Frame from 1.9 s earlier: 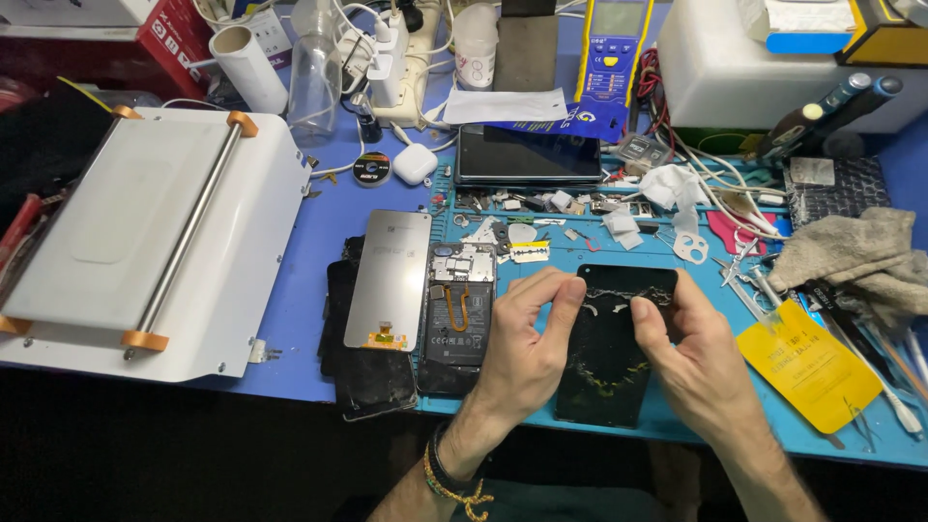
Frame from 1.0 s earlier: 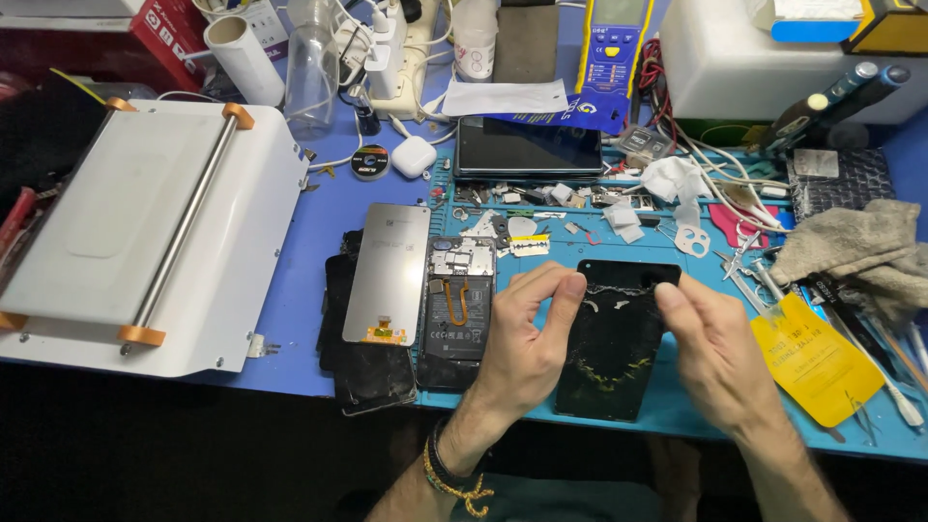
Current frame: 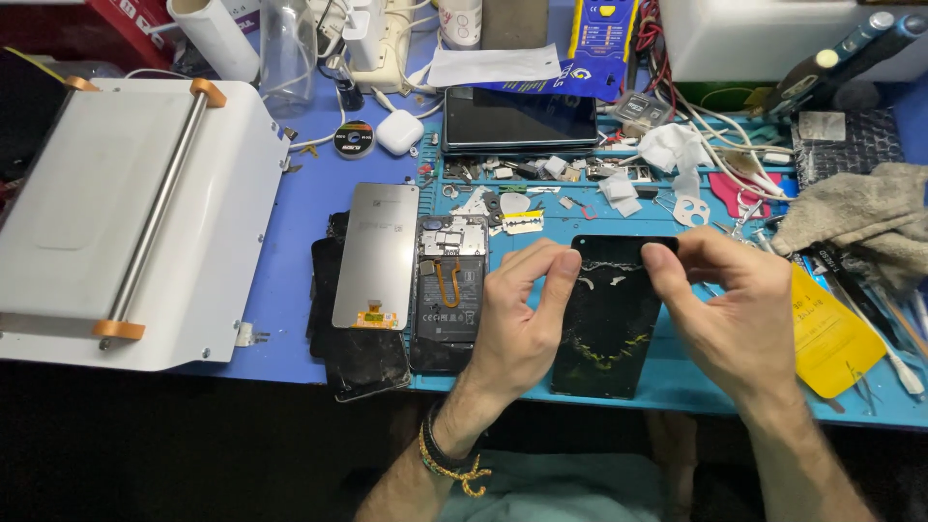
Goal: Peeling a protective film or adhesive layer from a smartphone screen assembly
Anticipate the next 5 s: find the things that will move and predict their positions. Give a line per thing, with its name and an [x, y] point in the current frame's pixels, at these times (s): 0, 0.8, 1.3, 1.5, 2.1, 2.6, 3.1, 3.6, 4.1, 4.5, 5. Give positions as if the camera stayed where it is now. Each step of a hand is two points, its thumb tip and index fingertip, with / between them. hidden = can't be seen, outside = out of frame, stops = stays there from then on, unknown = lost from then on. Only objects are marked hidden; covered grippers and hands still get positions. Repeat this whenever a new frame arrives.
right hand: [651, 249]/[661, 274] [654, 253]/[659, 276] [686, 243]/[684, 292] [661, 256]/[665, 288] [702, 263]/[668, 282] [668, 274]/[668, 283] [666, 266]/[670, 284] [664, 254]/[662, 280] [694, 254]/[677, 279] [681, 269]/[671, 289] [669, 282]/[669, 279]

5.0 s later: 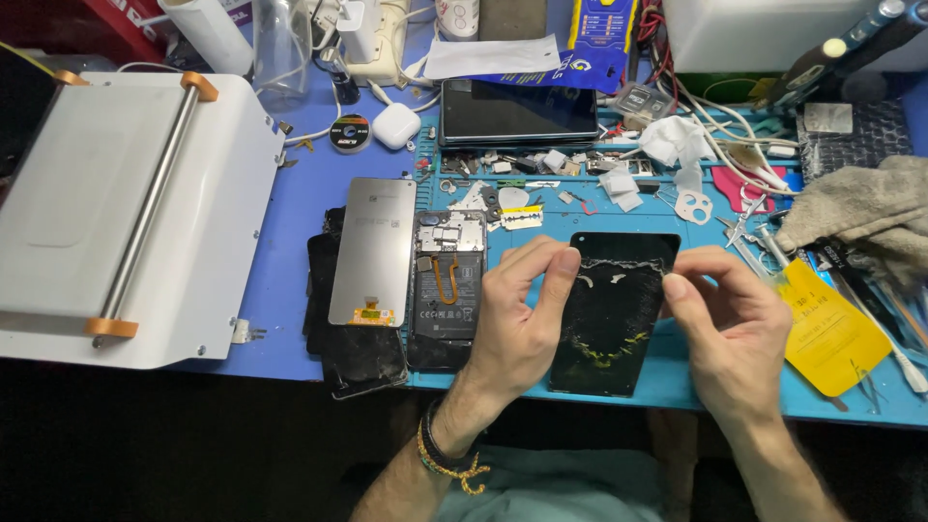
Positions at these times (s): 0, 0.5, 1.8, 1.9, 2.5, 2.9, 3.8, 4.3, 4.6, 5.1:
right hand: [671, 280]/[671, 277] [669, 269]/[667, 270] [663, 260]/[667, 261] [663, 267]/[664, 267] [660, 268]/[663, 267] [661, 263]/[644, 273] [657, 268]/[660, 262] [662, 264]/[665, 263] [690, 316]/[684, 265] [665, 275]/[673, 257]

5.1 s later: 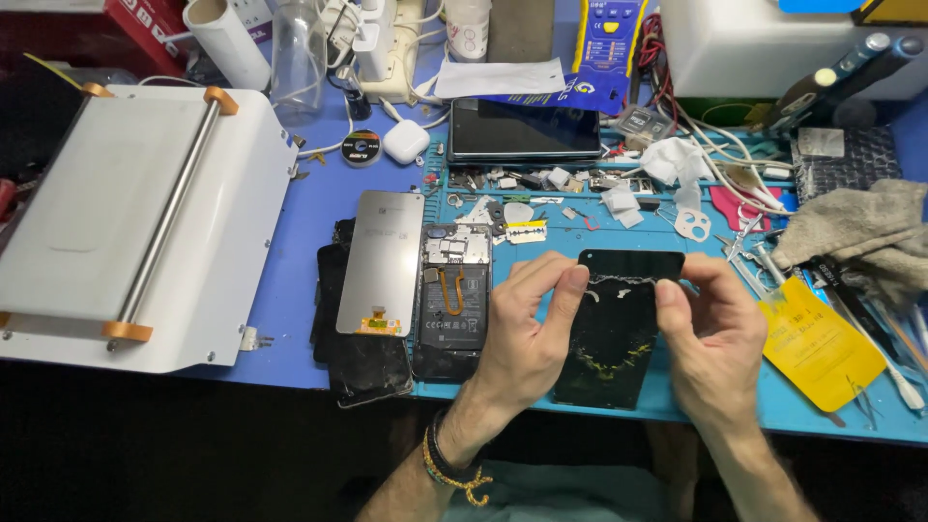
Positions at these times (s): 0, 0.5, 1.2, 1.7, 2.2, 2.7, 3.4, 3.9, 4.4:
right hand: [667, 288]/[674, 271] [663, 280]/[664, 286] [661, 282]/[659, 300] [649, 304]/[651, 282] [661, 267]/[659, 290] [660, 291]/[657, 278] [667, 296]/[647, 292] [657, 292]/[651, 297] [675, 301]/[638, 266]

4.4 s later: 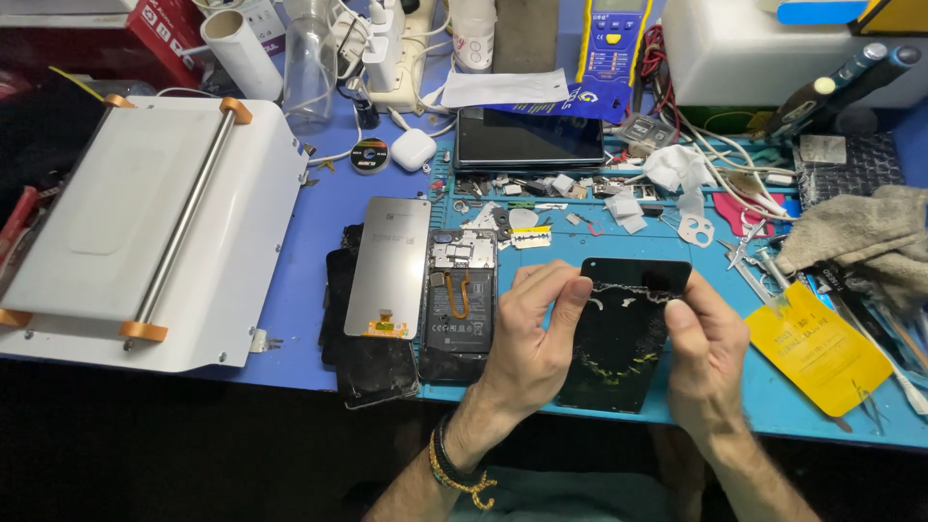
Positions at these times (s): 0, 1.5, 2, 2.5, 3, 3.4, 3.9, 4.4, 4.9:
left hand: [586, 286]/[573, 322] [578, 286]/[572, 322] [576, 279]/[587, 320] [577, 288]/[570, 323] [566, 285]/[558, 323] [581, 269]/[583, 217] [638, 285]/[623, 294] [656, 288]/[627, 300] [637, 293]/[644, 256]
right hand: [676, 305]/[640, 271] [748, 351]/[725, 343] unknown

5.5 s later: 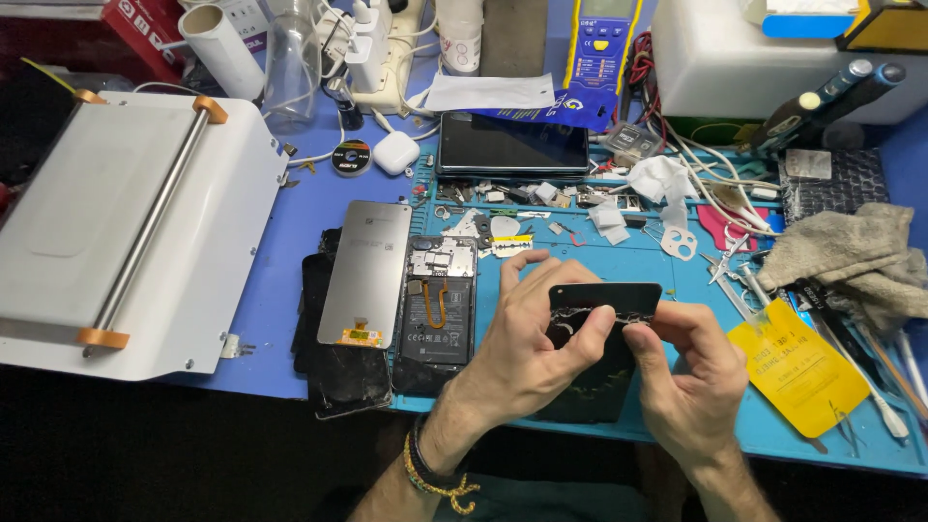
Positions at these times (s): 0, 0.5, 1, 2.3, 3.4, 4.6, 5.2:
left hand: [610, 316]/[599, 317] [622, 311]/[602, 315] [618, 352]/[606, 292] [588, 311]/[592, 305] [621, 374]/[600, 280] [611, 312]/[581, 292] [623, 310]/[582, 304]

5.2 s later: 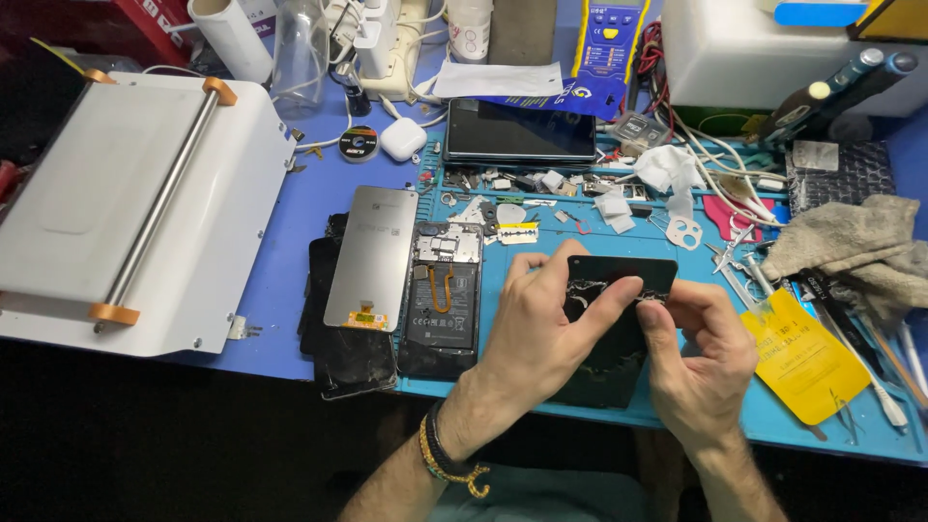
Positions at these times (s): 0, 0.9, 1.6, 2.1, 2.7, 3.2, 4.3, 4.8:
left hand: [631, 292]/[590, 287] [622, 296]/[595, 286] [626, 300]/[593, 284] [590, 291]/[605, 264] [620, 291]/[576, 269] [590, 286]/[581, 278] [620, 288]/[576, 281] [566, 294]/[579, 300]

